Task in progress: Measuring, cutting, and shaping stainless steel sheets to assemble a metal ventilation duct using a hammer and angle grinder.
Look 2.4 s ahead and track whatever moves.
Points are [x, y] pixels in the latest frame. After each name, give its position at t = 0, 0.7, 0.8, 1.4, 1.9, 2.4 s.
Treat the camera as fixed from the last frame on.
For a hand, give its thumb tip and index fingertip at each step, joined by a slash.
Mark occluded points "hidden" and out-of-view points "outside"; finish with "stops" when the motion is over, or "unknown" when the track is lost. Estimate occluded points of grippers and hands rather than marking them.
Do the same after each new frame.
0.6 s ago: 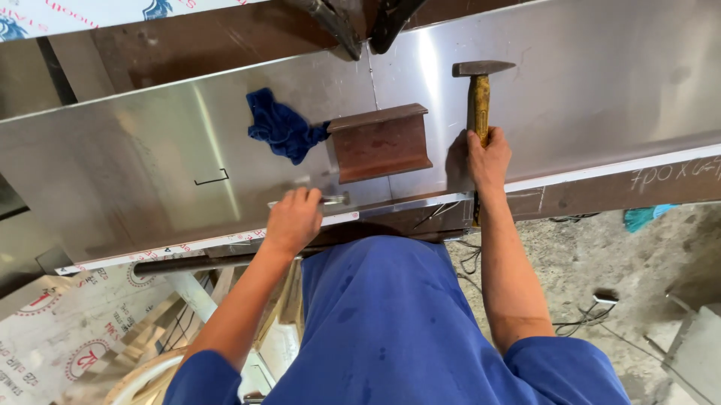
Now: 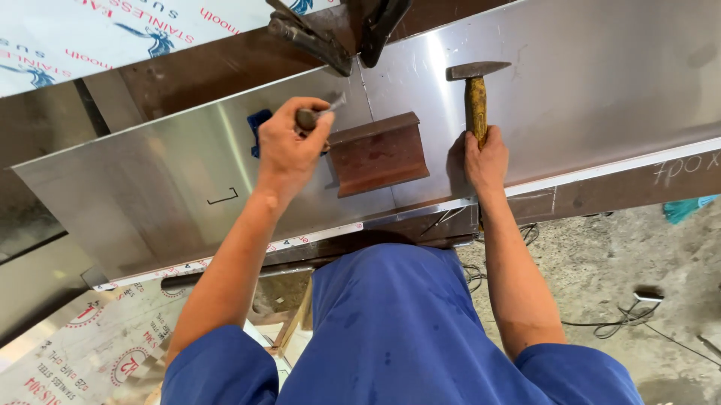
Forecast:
steel chisel: [319, 113] [344, 97] [347, 83] [357, 85] [356, 87] [358, 93]
left hand: [329, 116]/[325, 108] [337, 117]/[330, 108] [336, 113]/[334, 102] [370, 114]/[367, 116] [371, 112]/[360, 81] [388, 114]/[372, 97]

